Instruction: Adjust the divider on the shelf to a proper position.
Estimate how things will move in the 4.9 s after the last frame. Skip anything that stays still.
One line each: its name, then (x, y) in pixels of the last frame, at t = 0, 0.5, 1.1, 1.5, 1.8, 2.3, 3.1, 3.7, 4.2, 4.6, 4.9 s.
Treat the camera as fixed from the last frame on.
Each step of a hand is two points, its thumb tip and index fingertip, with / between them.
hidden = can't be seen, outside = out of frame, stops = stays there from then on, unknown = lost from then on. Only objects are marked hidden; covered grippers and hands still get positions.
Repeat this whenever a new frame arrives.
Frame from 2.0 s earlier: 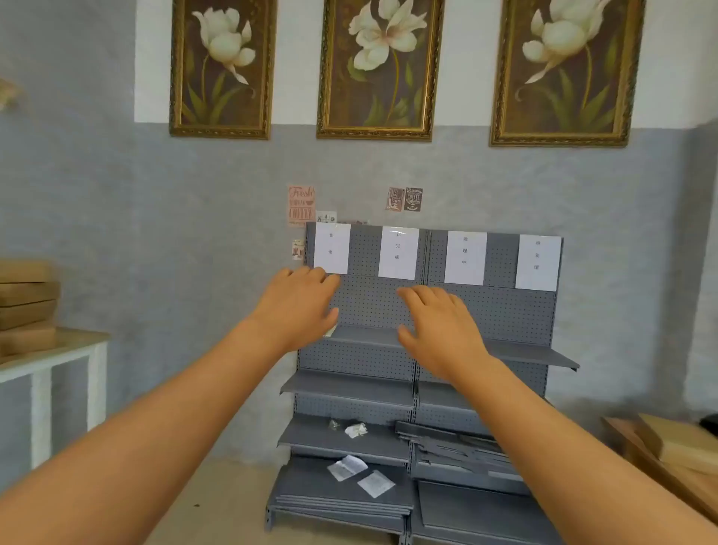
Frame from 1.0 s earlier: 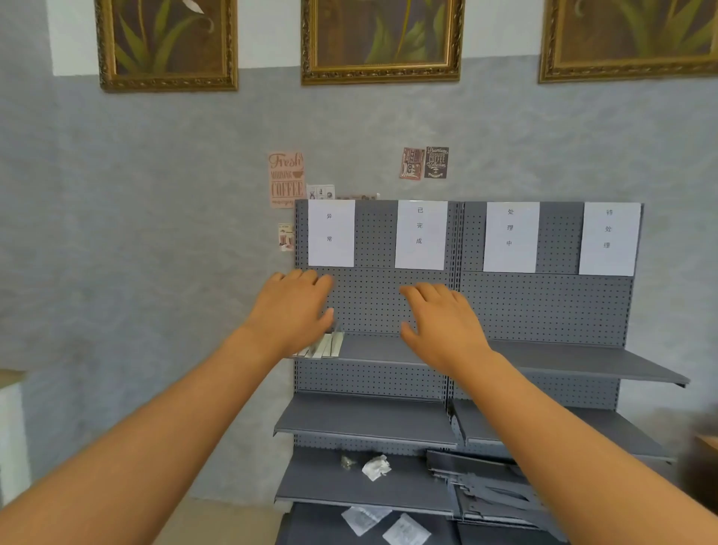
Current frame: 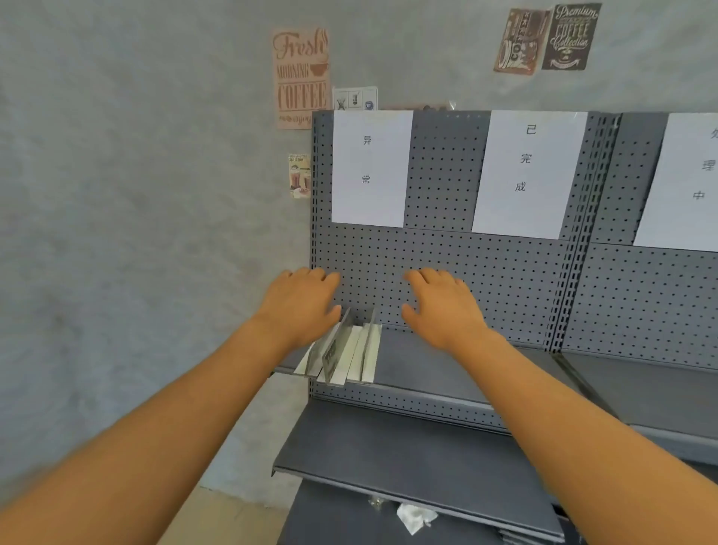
T-shaped shelf divider with cream base: (367, 348) (367, 348) (370, 339) (381, 337) (410, 329) (575, 334) outside outside outside stops
T-shaped shelf divider with cream base: (341, 349) (341, 349) (347, 344) (352, 329) (374, 318) (503, 311) outside outside outside outside (656, 369)
left hand: (341, 299)/(335, 280) (340, 325)/(335, 317) (329, 350)/(328, 344) (336, 328)/(333, 325) (358, 314)/(354, 311) (488, 308)/(479, 303) outside outside outside outside (668, 365)/(655, 361)
right hand: (404, 301)/(407, 277) (369, 330)/(379, 316) (364, 360)/(371, 347) (390, 344)/(391, 338) (420, 338)/(422, 330) (598, 351)/(592, 339) outside outside outside outside outside

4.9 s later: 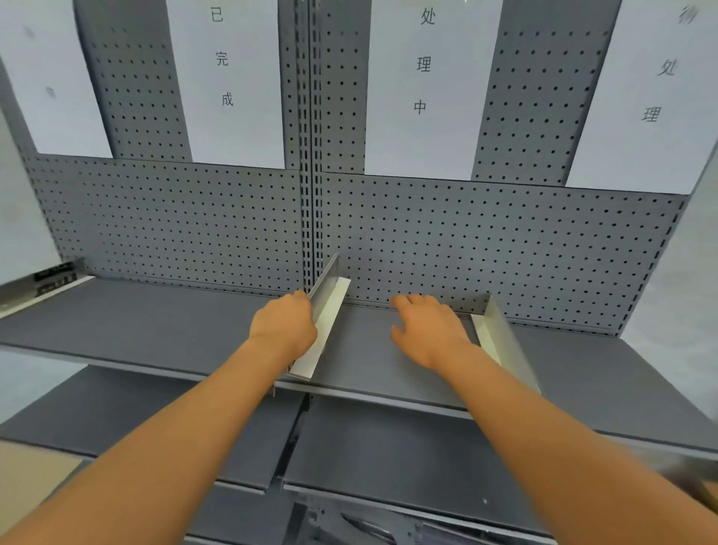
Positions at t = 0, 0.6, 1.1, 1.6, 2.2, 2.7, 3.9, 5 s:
T-shaped shelf divider with cream base: (324, 317) (300, 333) (293, 337) (288, 333) stops
T-shaped shelf divider with cream base: (43, 289) (43, 289) (43, 289) (43, 289) (43, 289) (5, 309) (74, 304) (30, 325)
left hand: (297, 313)/(296, 309) (267, 335)/(270, 327) (274, 313)/(260, 313) (121, 272)/(121, 260) outside outside outside outside
right hand: (398, 322)/(396, 301) (347, 342)/(356, 326) (327, 334)/(335, 316) (197, 290)/(209, 266) outside outside (55, 302)/(79, 299) outside/(10, 236)

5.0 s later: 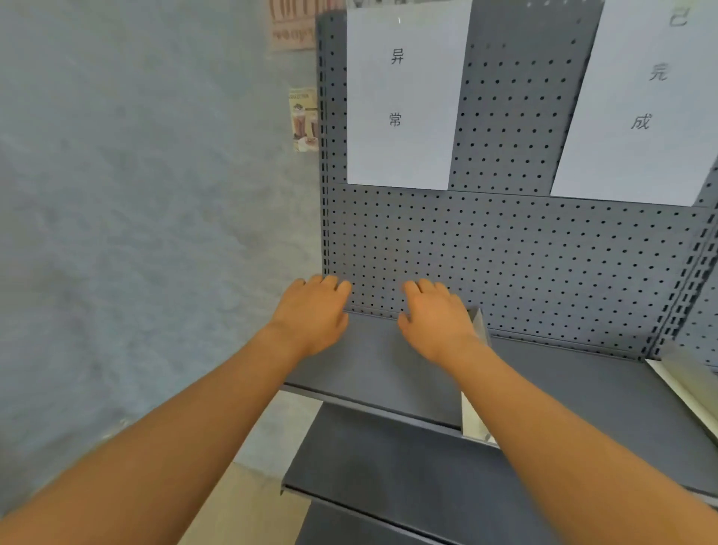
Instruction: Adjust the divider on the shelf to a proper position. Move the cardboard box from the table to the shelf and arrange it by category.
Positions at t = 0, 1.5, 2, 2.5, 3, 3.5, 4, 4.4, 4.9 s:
right hand: (406, 306)/(405, 287) outside outside outside outside unknown

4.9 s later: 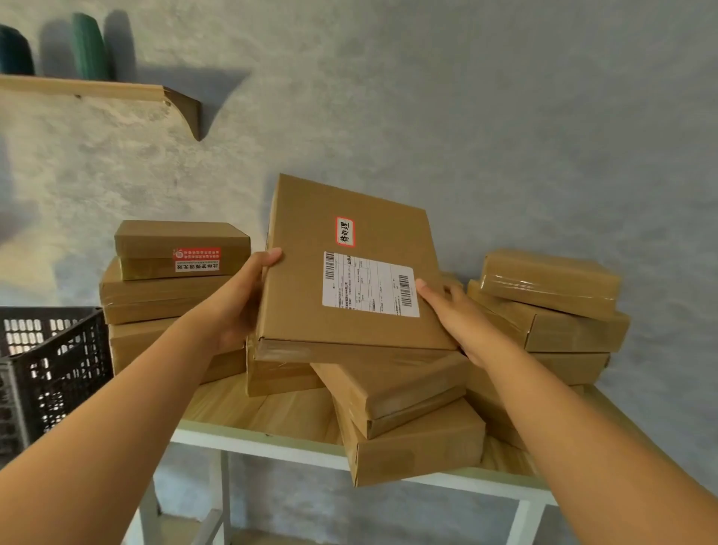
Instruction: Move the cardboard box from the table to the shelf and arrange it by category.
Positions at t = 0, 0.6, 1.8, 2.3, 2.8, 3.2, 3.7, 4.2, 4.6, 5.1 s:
cardboard box with 待处理 sticker: (350, 270) (379, 235) (418, 293) (545, 365) hidden hidden hidden hidden hidden hidden
left hand: (284, 252)/(301, 273) (325, 263)/(310, 284) (369, 266)/(373, 289) (467, 316)/(483, 337) unknown
right hand: (415, 278)/(430, 282) (416, 265)/(426, 285) (480, 293)/(479, 293) (682, 401)/(683, 412) unknown

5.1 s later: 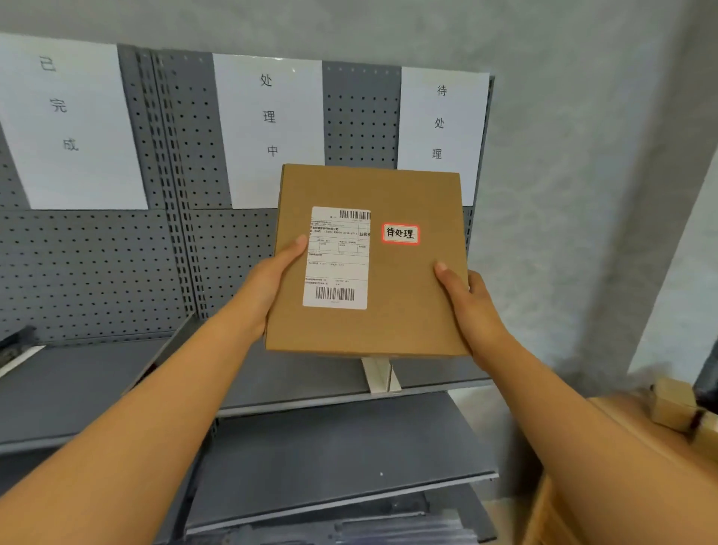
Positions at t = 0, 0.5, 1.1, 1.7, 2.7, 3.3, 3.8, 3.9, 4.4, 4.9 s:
cardboard box with 待处理 sticker: (369, 261) (439, 258) (445, 316) (442, 326) hidden hidden hidden hidden hidden hidden
left hand: (307, 238)/(321, 249) (402, 235)/(384, 250) (409, 292)/(393, 307) (403, 300)/(398, 300) outside unknown
right hand: (439, 262)/(446, 268) (491, 254)/(490, 264) (481, 293)/(479, 311) (474, 303)/(479, 304) (115, 345)/(84, 310) unknown

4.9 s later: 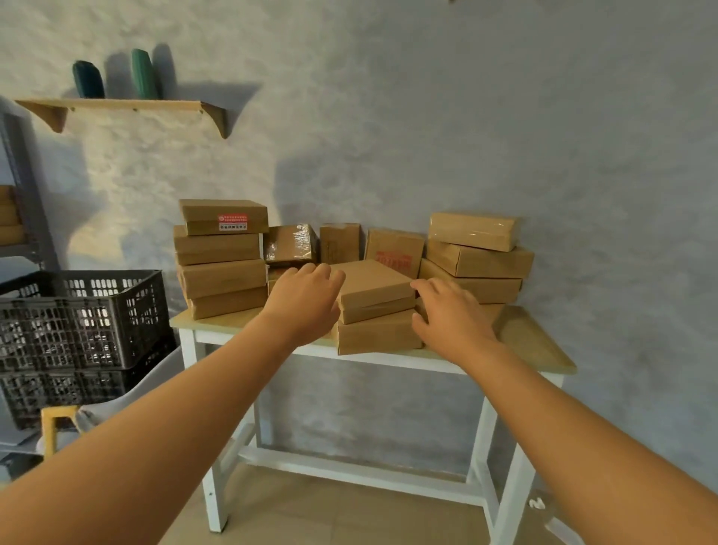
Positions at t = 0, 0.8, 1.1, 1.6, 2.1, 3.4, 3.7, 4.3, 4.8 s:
cardboard box with 异常件 sticker: (370, 289) (370, 289) (358, 288) (364, 261) (364, 228) (356, 229) (362, 229) (354, 209) (359, 225)
left hand: (340, 295)/(343, 274) (336, 272)/(329, 264) (336, 278)/(315, 284) (345, 243)/(330, 257) (333, 215)/(330, 226) (327, 214)/(327, 224) (324, 211)/(330, 225) (343, 217)/(335, 226) (334, 220)/(331, 225)
right hand: (416, 308)/(411, 281) (379, 272)/(382, 258) (384, 278)/(396, 273) (390, 265)/(405, 264) (389, 220)/(391, 231) (387, 241)/(397, 243) (391, 235)/(386, 244) (360, 235)/(364, 242) (392, 220)/(393, 235)

